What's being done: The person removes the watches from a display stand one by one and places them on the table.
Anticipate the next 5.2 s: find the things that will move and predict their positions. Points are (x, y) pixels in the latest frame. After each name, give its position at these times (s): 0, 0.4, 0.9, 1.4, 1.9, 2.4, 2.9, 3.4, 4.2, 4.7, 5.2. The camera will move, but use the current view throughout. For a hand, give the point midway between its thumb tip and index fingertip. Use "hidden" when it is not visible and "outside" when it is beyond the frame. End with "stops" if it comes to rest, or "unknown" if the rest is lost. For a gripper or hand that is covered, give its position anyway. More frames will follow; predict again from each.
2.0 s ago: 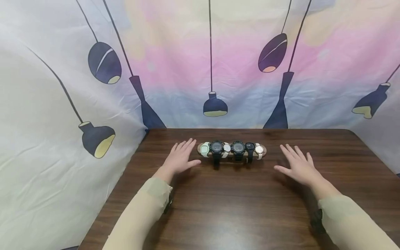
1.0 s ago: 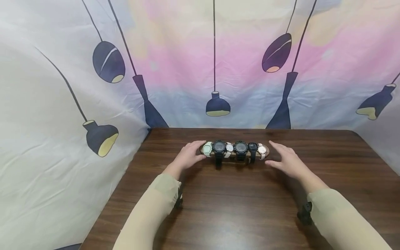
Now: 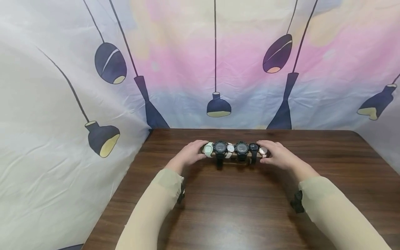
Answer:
small rose-gold watch with pale strap: (263, 151) (265, 151) (269, 152) (274, 157) (275, 163) (272, 166) (268, 170) (259, 173) (247, 175) (239, 177) (228, 180)
right hand: (255, 151) (257, 152) (261, 152) (267, 156) (269, 161) (265, 166) (261, 170) (252, 174) (240, 176) (232, 178) (221, 181)

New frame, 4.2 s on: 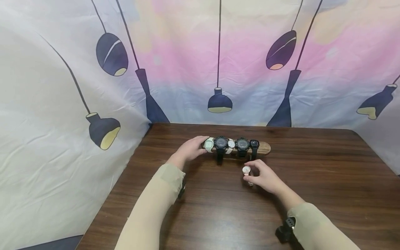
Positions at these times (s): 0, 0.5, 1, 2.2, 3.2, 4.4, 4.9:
small rose-gold watch with pale strap: (247, 172) (239, 173) (228, 175) (212, 182) (212, 183) (216, 184) (216, 184)
right hand: (240, 172) (232, 174) (221, 176) (204, 185) (203, 184) (230, 166) (244, 163)

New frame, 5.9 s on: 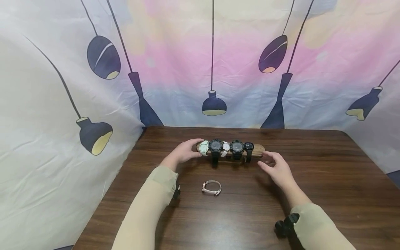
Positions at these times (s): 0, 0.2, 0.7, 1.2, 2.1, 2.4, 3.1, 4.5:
black square-faced watch: (249, 148) (249, 148) (249, 148) (249, 148) (249, 148) (249, 148) (253, 148) (262, 149)
right hand: (256, 158) (256, 157) (254, 151) (251, 149) (246, 147) (243, 148) (246, 149) (255, 149)

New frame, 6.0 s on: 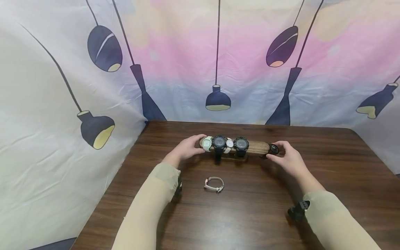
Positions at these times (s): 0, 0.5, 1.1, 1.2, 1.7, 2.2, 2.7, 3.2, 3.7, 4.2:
black square-faced watch: (274, 150) (273, 156) (263, 165) (261, 165) (254, 169) (249, 172) (247, 177) (245, 180) (243, 184) (242, 186)
right hand: (267, 150) (268, 156) (258, 165) (256, 166) (247, 170) (242, 173) (239, 179) (237, 181) (233, 184) (232, 187)

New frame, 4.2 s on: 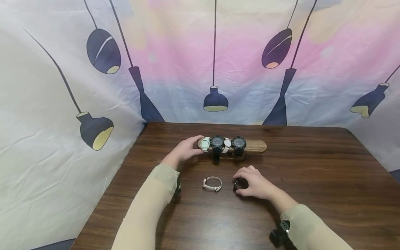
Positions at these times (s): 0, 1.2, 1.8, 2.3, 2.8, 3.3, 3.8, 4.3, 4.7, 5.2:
right hand: (230, 186) (231, 177) (237, 167) (240, 159) (241, 152) (237, 145) (236, 143) stops

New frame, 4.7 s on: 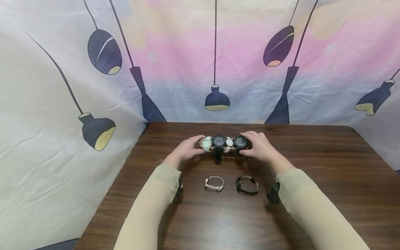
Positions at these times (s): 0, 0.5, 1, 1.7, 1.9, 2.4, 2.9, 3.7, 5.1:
black round digital watch: (241, 143) (241, 143) (245, 143) (248, 143) (249, 143) (252, 143) (256, 143) (258, 143) (264, 144)
right hand: (236, 143) (236, 143) (241, 143) (244, 143) (245, 143) (248, 143) (252, 143) (254, 143) (258, 144)

